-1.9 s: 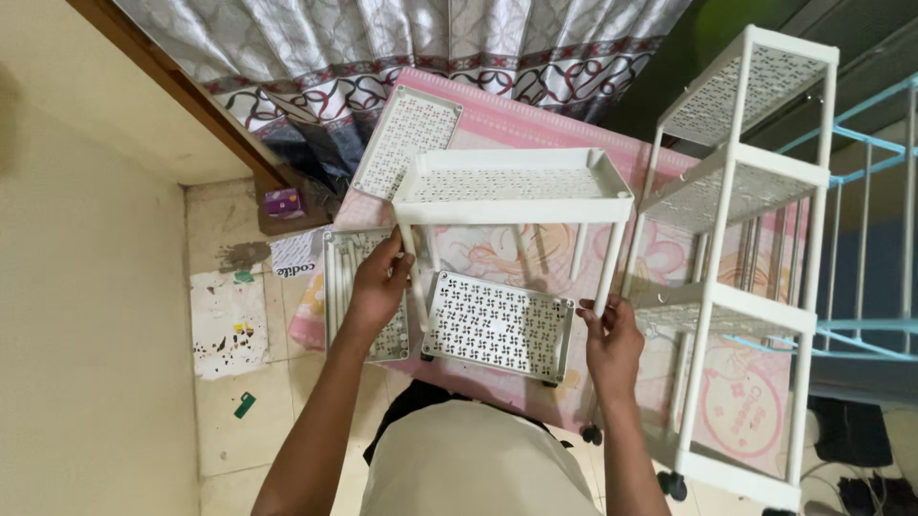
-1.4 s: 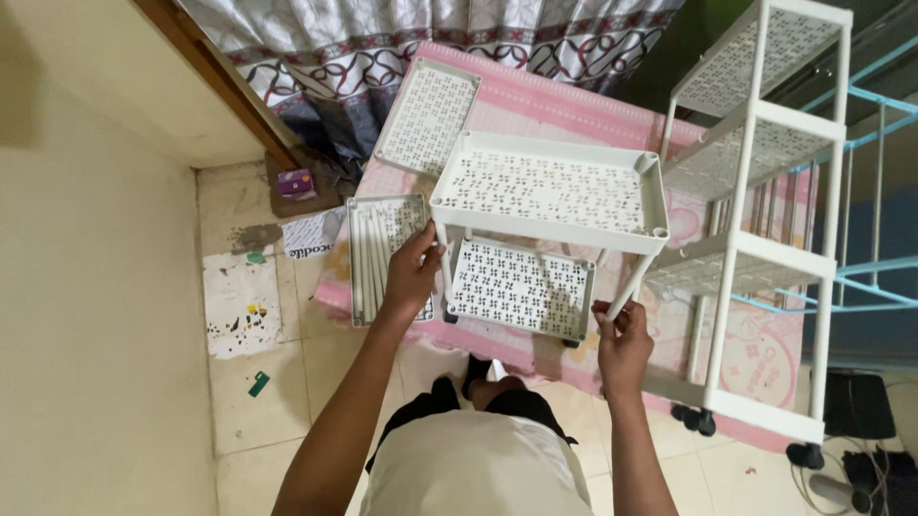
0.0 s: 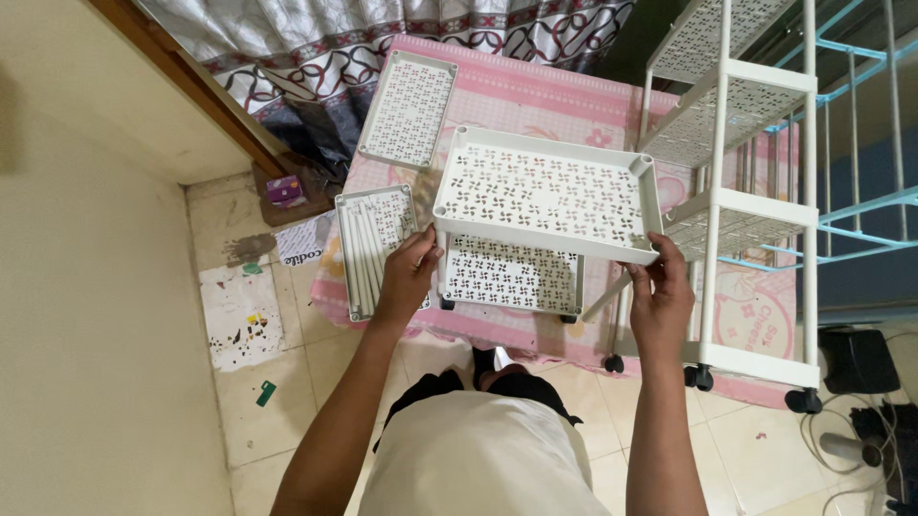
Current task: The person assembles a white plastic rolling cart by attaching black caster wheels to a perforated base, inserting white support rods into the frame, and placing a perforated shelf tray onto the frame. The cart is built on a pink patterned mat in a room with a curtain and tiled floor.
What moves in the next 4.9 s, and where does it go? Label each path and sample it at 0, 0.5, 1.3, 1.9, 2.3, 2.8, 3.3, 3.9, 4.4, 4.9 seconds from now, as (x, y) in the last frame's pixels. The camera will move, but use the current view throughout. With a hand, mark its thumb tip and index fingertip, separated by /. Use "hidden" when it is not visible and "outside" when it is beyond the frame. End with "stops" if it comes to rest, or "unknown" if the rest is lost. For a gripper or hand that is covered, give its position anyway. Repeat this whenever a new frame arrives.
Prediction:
white perforated shelf tray with four support rods: (546, 196) (542, 198) (544, 202) (549, 207) (546, 217) (542, 229) stops
left hand: (439, 252)/(434, 231) (438, 249)/(436, 224) (442, 255)/(439, 234) (448, 262)/(448, 242) (446, 270)/(447, 255) (442, 276)/(444, 265) (442, 274)/(442, 268) (440, 275)/(422, 237) (451, 283)/(435, 244) (449, 298)/(441, 280)
right hand: (632, 266)/(653, 235) (623, 266)/(642, 238) (623, 270)/(641, 244) (627, 274)/(644, 250) (623, 290)/(639, 269) (616, 300)/(632, 280) (616, 299)/(633, 279) (616, 299)/(632, 282) (604, 305)/(653, 278) (569, 328)/(583, 303)

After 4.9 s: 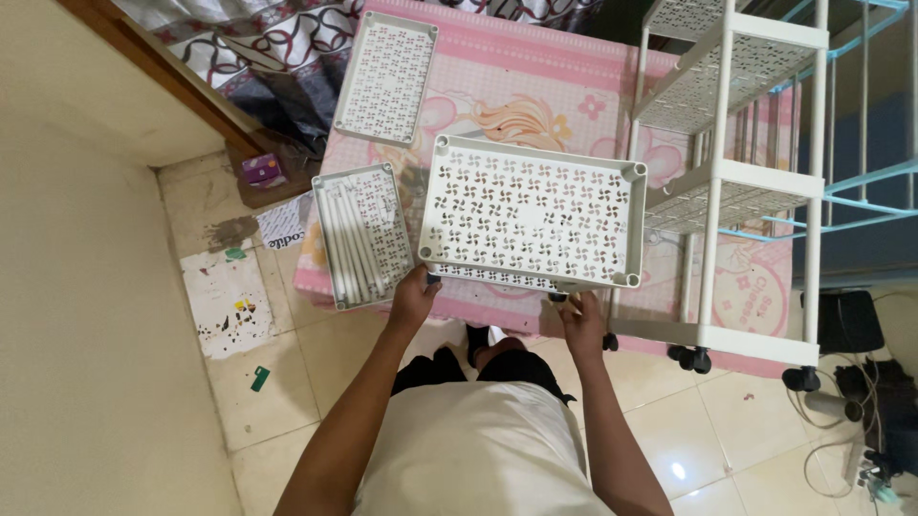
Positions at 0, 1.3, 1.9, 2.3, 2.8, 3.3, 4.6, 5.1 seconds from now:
white perforated shelf tray with four support rods: (532, 214) (537, 115) (533, 127) (531, 123) (545, 127) (547, 133) (546, 137) (555, 135)
white perforated base with black caster wheels: (498, 277) (522, 235) (525, 234) (512, 224) (474, 214) (467, 217) (458, 177) (463, 173)
left hand: (439, 285)/(430, 267) (451, 251)/(445, 249) (446, 235)/(435, 242) (442, 223)/(429, 233) (422, 192)/(413, 183) (423, 211)/(408, 203) (430, 229)/(423, 244) (435, 220)/(424, 236)
right hand: (564, 310)/(578, 284) (582, 272)/(584, 267) (582, 262)/(583, 264) (573, 261)/(573, 267) (543, 275)/(545, 283) (490, 168)/(486, 158) (465, 198)/(438, 186) (462, 189)/(436, 179)

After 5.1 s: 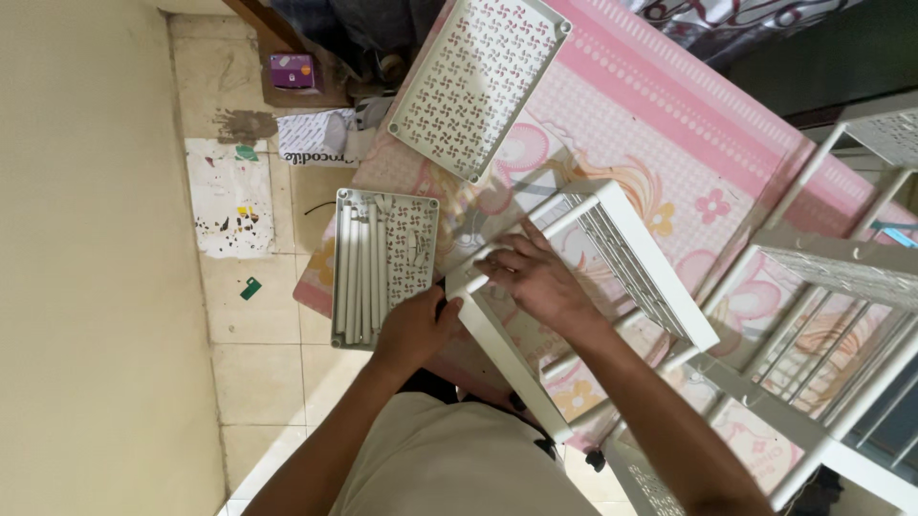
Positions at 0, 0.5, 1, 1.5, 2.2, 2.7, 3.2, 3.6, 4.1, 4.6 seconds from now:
white perforated shelf tray with four support rods: (648, 267) (662, 270) (648, 255) (665, 280) (648, 325) (643, 321) (644, 320) (655, 327) (699, 429) (684, 465)
white perforated base with black caster wheels: (508, 358) (519, 369) (505, 341) (505, 315) (481, 305) (481, 301) (483, 298) (484, 300) (478, 398) (470, 403)
left hand: (460, 303)/(442, 311) (481, 356)/(482, 325) (523, 398)/(548, 373) (514, 372)/(536, 362) (474, 397)/(470, 360) (465, 397)/(460, 384) (469, 393)/(462, 380) (463, 395)/(457, 381) (469, 391)/(459, 370) (471, 357)/(466, 339)
right hand: (505, 281)/(478, 262) (594, 336)/(582, 321) (607, 409)/(575, 378) (571, 407)/(560, 392) (515, 409)/(512, 392) (512, 407)/(508, 393) (512, 401)/(509, 390) (577, 399)/(577, 390) (618, 403)/(620, 393) (604, 370)/(606, 357)

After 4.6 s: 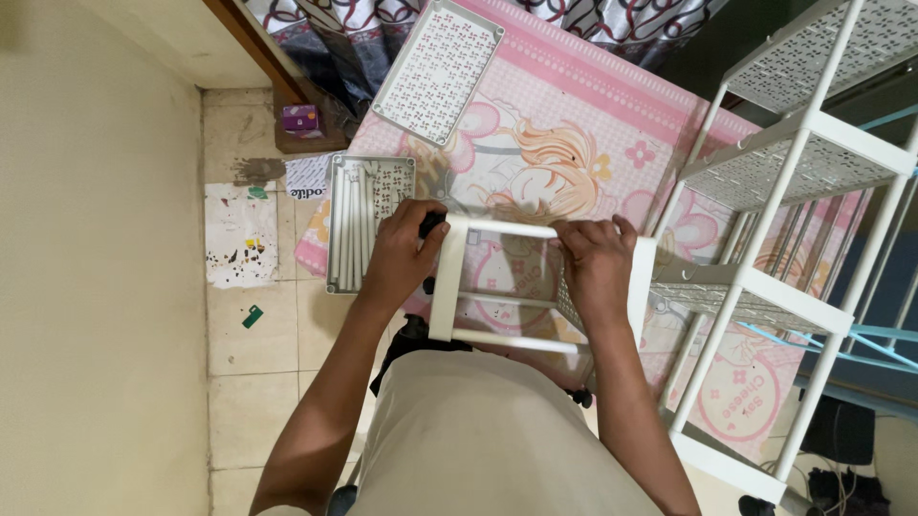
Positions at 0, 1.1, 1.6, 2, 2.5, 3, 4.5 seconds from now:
white perforated shelf tray with four support rods: (627, 294) (601, 263) (602, 265) (604, 262) (630, 245) (625, 255) (599, 235)
white perforated base with black caster wheels: (449, 275) (447, 251) (447, 251) (453, 247) (450, 233) (458, 256) (469, 218)
left hand: (446, 226)/(440, 212) (429, 312)/(425, 289) (432, 316)/(426, 302) (443, 313)/(434, 302) (439, 271)/(427, 253) (464, 288)/(445, 246) (463, 271)/(456, 234)
right hand: (556, 239)/(555, 225) (515, 324)/(507, 306) (511, 324)/(509, 307) (515, 320)/(512, 300) (528, 280)/(520, 265) (533, 244)/(532, 233) (518, 312)/(507, 295)

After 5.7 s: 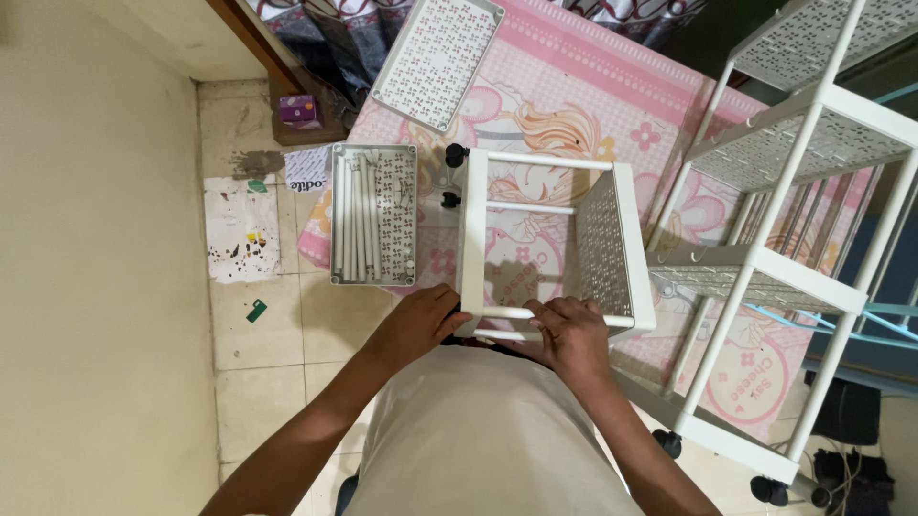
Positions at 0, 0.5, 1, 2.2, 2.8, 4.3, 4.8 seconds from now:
white perforated shelf tray with four support rods: (614, 248) (621, 222) (624, 209) (619, 204) (591, 150) (585, 185) (613, 130)
white perforated base with black caster wheels: (473, 236) (470, 235) (486, 236) (486, 245) hidden (537, 244) (548, 263)
left hand: (467, 317)/(453, 311) (473, 322)/(455, 316) (491, 330)/(486, 322) (480, 168)/(486, 152) (475, 194)/(474, 190) (473, 219)/(474, 201) (485, 205)/(480, 167)
right hand: (537, 323)/(528, 306) (543, 314)/(534, 300) (559, 308)/(551, 298) (590, 292)/(586, 287) (646, 252)/(651, 242) (615, 274)/(619, 264) (656, 256)/(654, 251)

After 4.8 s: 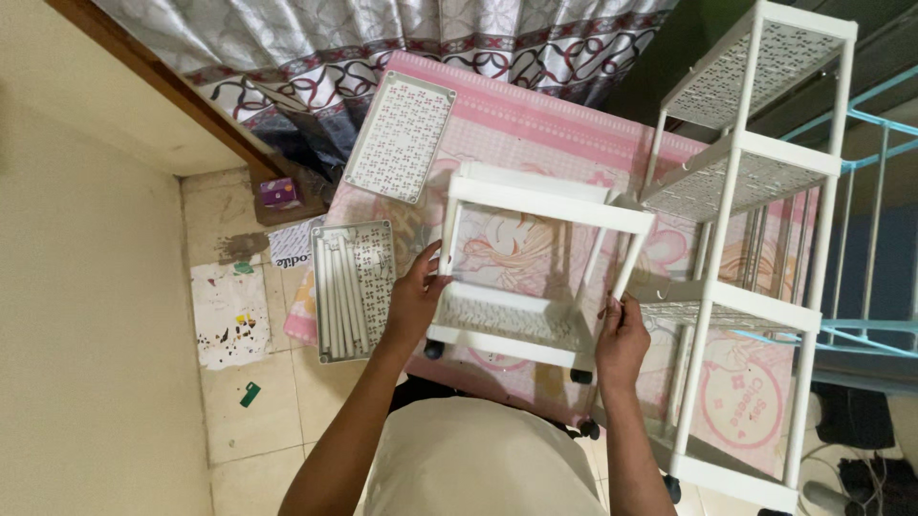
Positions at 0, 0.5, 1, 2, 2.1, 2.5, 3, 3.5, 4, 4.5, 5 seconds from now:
white perforated shelf tray with four support rods: (549, 198) (531, 233) (529, 230) (556, 178) (556, 179) (562, 178) (527, 178) stops
white perforated base with black caster wheels: (511, 325) (505, 355) (502, 354) (527, 294) (527, 293) (525, 294) (507, 302) stops
empty white perforated tray: (400, 138) (400, 138) (400, 138) (400, 138) (400, 138) (400, 138) (400, 138) (400, 138) (400, 138) (382, 146) (301, 221)
white support rod: hidden hidden hidden hidden hidden hidden hidden hidden (358, 298) (373, 290) (322, 280)
left hand: (447, 277)/(438, 242) (449, 286)/(443, 258) (436, 332)/(430, 308) (464, 272)/(460, 246) (463, 274)/(461, 249) (448, 289)/(448, 266) (314, 309)/(323, 299) (306, 264)/(316, 252) (359, 229)/(365, 211) (338, 200)/(343, 193) (226, 250)/(223, 231)
right hand: (613, 302)/(612, 296) (596, 307)/(594, 307) (576, 353)/(607, 326) (606, 297)/(623, 272) (602, 296)/(620, 273) (569, 298)/(580, 274) (368, 329)/(347, 309) (351, 333)/(363, 318) (354, 334)/(368, 325) (367, 330)/(379, 305) (336, 310)/(339, 284)

